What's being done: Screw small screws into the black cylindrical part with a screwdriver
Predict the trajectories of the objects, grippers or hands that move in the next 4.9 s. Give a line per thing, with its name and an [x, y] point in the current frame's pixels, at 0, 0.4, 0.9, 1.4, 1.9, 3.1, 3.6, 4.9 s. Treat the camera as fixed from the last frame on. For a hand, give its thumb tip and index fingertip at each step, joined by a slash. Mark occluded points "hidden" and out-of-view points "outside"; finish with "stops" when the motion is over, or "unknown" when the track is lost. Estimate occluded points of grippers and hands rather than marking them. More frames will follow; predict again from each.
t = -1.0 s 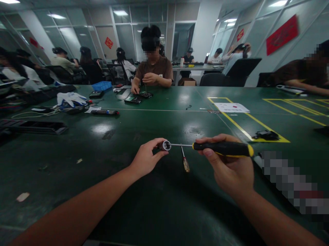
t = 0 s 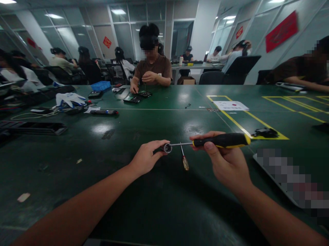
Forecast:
black cylindrical part with silver rim: [165, 148] [166, 148] [166, 148] [168, 151] [170, 152] [170, 151] [171, 154] [170, 150]
large black and yellow screwdriver: [210, 142] [210, 141] [212, 146] [215, 142] [214, 138] [216, 147] [217, 142] [217, 150]
left hand: [166, 152]/[171, 142] [166, 151]/[171, 142] [167, 153]/[172, 141] [168, 155]/[175, 146] [168, 155]/[176, 147] [168, 155]/[175, 144] [170, 157]/[177, 150] [169, 155]/[175, 145]
right hand: [204, 141]/[200, 138] [208, 140]/[204, 138] [205, 146]/[202, 139] [203, 144]/[200, 140] [208, 138]/[204, 136] [204, 149]/[202, 143] [207, 144]/[203, 139] [204, 152]/[201, 146]

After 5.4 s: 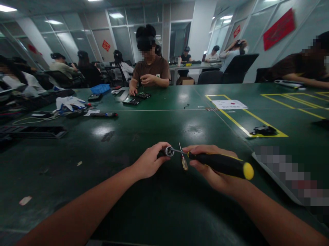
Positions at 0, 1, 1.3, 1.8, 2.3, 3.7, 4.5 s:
black cylindrical part with silver rim: [167, 152] [168, 152] [166, 148] [166, 145] [167, 150] stops
large black and yellow screwdriver: [207, 160] [212, 137] [214, 141] [206, 166] [214, 144] [212, 148] [203, 133]
left hand: [169, 158]/[172, 147] [169, 157]/[174, 148] [167, 153]/[173, 141] [166, 151]/[171, 141] [167, 152]/[173, 144] [167, 153]/[173, 144] [171, 155]/[172, 146]
right hand: [190, 162]/[189, 153] [203, 137]/[201, 135] [202, 142]/[202, 137] [190, 166]/[189, 157] [200, 145]/[201, 140] [199, 151]/[198, 144] [184, 138]/[181, 136]

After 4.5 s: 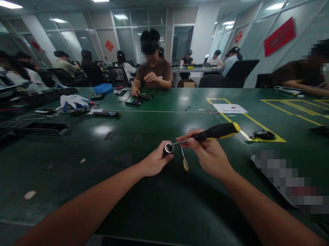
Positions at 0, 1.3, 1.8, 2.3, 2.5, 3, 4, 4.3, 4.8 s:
large black and yellow screwdriver: [206, 135] [208, 146] [209, 141] [210, 145] [211, 143] [210, 142] [213, 139] [211, 145] [210, 142]
left hand: [173, 155]/[174, 146] [175, 158]/[176, 150] [174, 156]/[174, 151] [176, 158]/[176, 151] stops
right hand: [188, 138]/[184, 137] [187, 150]/[184, 147] [185, 144]/[184, 145] [186, 147]/[184, 147] [187, 146]/[185, 147] [186, 145]/[186, 147] [190, 141]/[192, 143] [186, 147]/[185, 149] [186, 147]/[186, 149]

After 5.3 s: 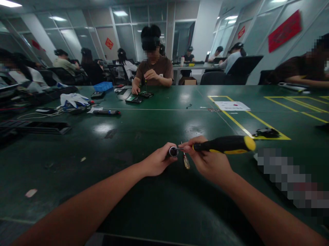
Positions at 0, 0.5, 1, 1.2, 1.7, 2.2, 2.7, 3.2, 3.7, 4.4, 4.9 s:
large black and yellow screwdriver: [211, 146] [213, 140] [213, 135] [213, 135] [214, 139] [212, 150] [213, 137] [210, 135] [216, 142] [216, 139] [214, 136]
right hand: [187, 146]/[185, 147] [187, 141]/[186, 145] [188, 138]/[189, 141] [189, 137]/[189, 141] [189, 141]/[189, 144] [186, 148]/[183, 149] [187, 140]/[187, 144] [187, 139]/[187, 143] [189, 143]/[187, 146] [189, 141]/[190, 145] [190, 140]/[190, 143]

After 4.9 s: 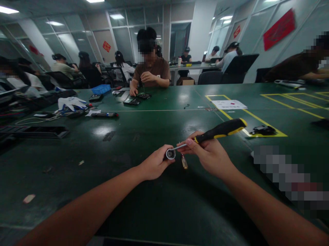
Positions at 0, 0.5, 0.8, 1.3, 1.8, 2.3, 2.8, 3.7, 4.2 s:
large black and yellow screwdriver: [208, 135] [211, 142] [206, 150] [204, 139] [206, 151] [205, 151] [206, 139] [207, 138] [209, 153]
left hand: [174, 159]/[175, 152] [173, 156]/[174, 150] [176, 159]/[175, 152] [176, 159]/[176, 153] [173, 153]/[172, 149] [175, 155]/[174, 151] [173, 157]/[173, 152] [174, 158]/[174, 152] [173, 155]/[172, 150]
right hand: [185, 140]/[186, 144] [185, 144]/[183, 146] [181, 149]/[178, 149] [181, 144]/[180, 147] [180, 148]/[178, 149] [181, 148]/[178, 149] [183, 142]/[182, 145] [183, 143]/[183, 145] [180, 149]/[180, 151]

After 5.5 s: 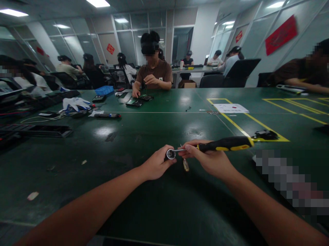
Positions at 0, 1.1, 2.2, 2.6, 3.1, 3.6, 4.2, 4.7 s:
large black and yellow screwdriver: [212, 146] [211, 156] [208, 155] [204, 161] [209, 149] [212, 149] [212, 155] [210, 144]
right hand: [184, 146]/[182, 148] [184, 149]/[181, 154] [182, 147]/[180, 153] [180, 151]/[180, 159] [183, 145]/[181, 150] [183, 146]/[181, 149] [184, 148]/[182, 153] [185, 142]/[185, 148]

